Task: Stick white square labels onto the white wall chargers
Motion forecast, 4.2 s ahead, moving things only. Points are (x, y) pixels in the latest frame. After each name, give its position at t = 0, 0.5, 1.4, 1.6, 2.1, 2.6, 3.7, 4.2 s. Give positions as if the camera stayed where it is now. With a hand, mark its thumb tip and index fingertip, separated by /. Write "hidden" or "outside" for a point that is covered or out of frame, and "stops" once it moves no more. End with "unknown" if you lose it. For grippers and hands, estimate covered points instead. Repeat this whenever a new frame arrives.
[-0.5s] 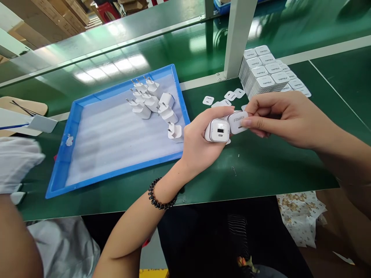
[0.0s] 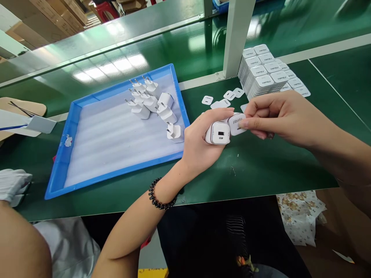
pair of white wall chargers: (225, 131) (225, 130) (229, 134) (236, 143) (226, 133) (226, 132) (208, 116) (222, 125)
white square label: (237, 124) (238, 124) (242, 131) (251, 141) (241, 129) (240, 128) (219, 109) (233, 119)
left hand: (236, 133)/(238, 118) (239, 135)/(236, 118) (251, 144)/(244, 126) (255, 151)/(250, 133) (252, 146)/(242, 122) (250, 145)/(239, 120) (228, 124)/(214, 107) (236, 132)/(230, 114)
right hand: (231, 126)/(251, 132) (231, 126)/(252, 130) (228, 132)/(235, 127) (232, 116)/(246, 130) (231, 132)/(228, 127) (229, 124)/(229, 126) (239, 108)/(233, 105) (254, 93)/(256, 98)

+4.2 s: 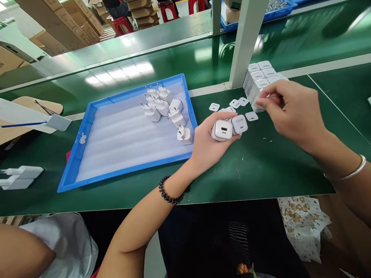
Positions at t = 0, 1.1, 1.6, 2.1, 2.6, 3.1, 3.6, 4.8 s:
pair of white wall chargers: (230, 128) (231, 133) (230, 136) (227, 134) (225, 134) (225, 135) stops
white square label: hidden (239, 123) (240, 129) (252, 125) (233, 137) stops
left hand: (243, 135)/(238, 118) (243, 139)/(239, 129) (241, 136)/(243, 127) (235, 134)/(238, 122) (242, 136)/(237, 123) (244, 137)/(239, 126) (243, 136)/(241, 127) (241, 137)/(241, 128)
right hand: (260, 101)/(261, 106) (239, 121)/(246, 126) (237, 130)/(243, 132) (245, 134)/(257, 134) (238, 138)/(238, 131) (236, 140)/(238, 132) (237, 140)/(242, 132) (234, 144)/(245, 134)

